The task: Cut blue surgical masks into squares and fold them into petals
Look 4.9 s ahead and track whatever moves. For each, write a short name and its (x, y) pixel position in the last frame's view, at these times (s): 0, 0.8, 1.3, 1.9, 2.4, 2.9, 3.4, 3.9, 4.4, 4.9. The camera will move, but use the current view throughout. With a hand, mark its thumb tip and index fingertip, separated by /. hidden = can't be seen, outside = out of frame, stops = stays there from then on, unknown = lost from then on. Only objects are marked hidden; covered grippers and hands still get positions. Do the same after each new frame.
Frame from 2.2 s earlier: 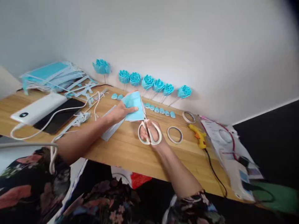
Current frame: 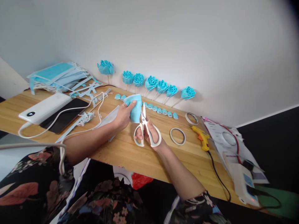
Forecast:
right hand: (149, 119)/(137, 118) (148, 119)/(138, 125) (149, 118)/(138, 122) (147, 118)/(140, 120) (147, 118)/(141, 121) (146, 119)/(139, 125) (147, 119)/(139, 125) (149, 117)/(140, 132) stops

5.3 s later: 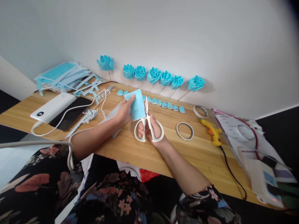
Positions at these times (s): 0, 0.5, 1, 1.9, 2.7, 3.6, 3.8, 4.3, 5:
left hand: (136, 94)/(136, 98) (136, 93)/(136, 99) (138, 95)/(136, 102) (139, 96)/(137, 103) (140, 94)/(138, 101) (142, 95)/(140, 99) (141, 94)/(140, 99) (142, 94)/(140, 99) (142, 96)/(141, 100)
right hand: (153, 113)/(141, 121) (151, 113)/(141, 121) (151, 114)/(141, 119) (153, 113)/(140, 114) (154, 114)/(141, 109) (154, 113)/(142, 112) (155, 113)/(141, 115) (154, 113)/(141, 115) (155, 112)/(140, 109)

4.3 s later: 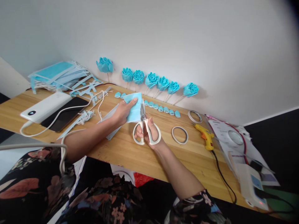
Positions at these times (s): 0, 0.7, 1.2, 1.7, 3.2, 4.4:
left hand: (140, 98)/(138, 103) (140, 100)/(138, 103) (143, 103)/(138, 108) (142, 100)/(138, 105) (143, 103)/(140, 107) (143, 104)/(140, 107)
right hand: (152, 116)/(138, 118) (152, 116)/(138, 112) (153, 116)/(138, 112) (151, 116)/(138, 113) (153, 116)/(139, 113) (152, 116)/(141, 112)

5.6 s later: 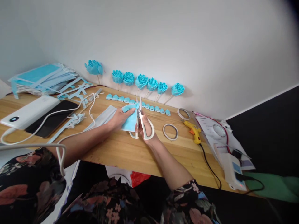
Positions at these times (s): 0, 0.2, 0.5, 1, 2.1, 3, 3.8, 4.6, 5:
white-handled scissors: (141, 121) (142, 121) (148, 119) (169, 120) (186, 148) stops
blue mask square: (130, 118) (130, 117) (130, 115) (130, 114) (139, 112) (144, 110) (144, 110) (149, 109) (162, 111)
blue mask square: hidden hidden hidden hidden hidden hidden hidden (135, 117) (121, 108)
right hand: (145, 114)/(134, 109) (147, 114)/(134, 110) (151, 113)/(140, 109) (163, 125)/(169, 112) (149, 103)/(148, 107) (156, 107)/(154, 109) (156, 107)/(155, 111) (162, 106)/(160, 112) (168, 106)/(168, 107)

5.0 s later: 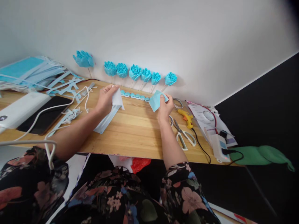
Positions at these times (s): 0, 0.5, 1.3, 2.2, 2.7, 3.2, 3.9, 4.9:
blue mask square: (157, 100) (150, 99) (130, 101) (136, 104) (136, 104) (136, 106) (137, 102) (136, 107)
blue mask square: (118, 99) (130, 121) stops
left hand: (121, 85)/(115, 93) (137, 102)/(138, 112) (128, 97)/(131, 96) (134, 98)/(136, 100) (134, 101)/(133, 103) (136, 104)/(136, 101) (133, 101)/(132, 102) (137, 105)/(134, 106)
right hand: (162, 95)/(162, 96) (155, 95)/(154, 96) (133, 107)/(131, 107) (142, 101)/(142, 99) (141, 100)/(142, 96) (139, 102)/(138, 98) (136, 105)/(141, 91) (136, 103)/(136, 102)

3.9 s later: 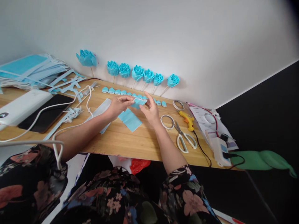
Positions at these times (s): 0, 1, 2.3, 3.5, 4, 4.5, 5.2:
blue mask square: (139, 103) (138, 108) (138, 110) (134, 101) (137, 103) (141, 108) (136, 111)
left hand: (136, 102)/(134, 103) (139, 106)/(136, 107) (137, 106)/(138, 105) (132, 99)/(131, 99) (135, 101)/(135, 101) (138, 108)/(139, 108) (138, 106)/(136, 108)
right hand: (138, 105)/(143, 92) (139, 104)/(139, 103) (140, 104)/(139, 107) (137, 107)/(137, 100) (138, 105)/(140, 105) (143, 101)/(143, 104) (138, 105)/(139, 105)

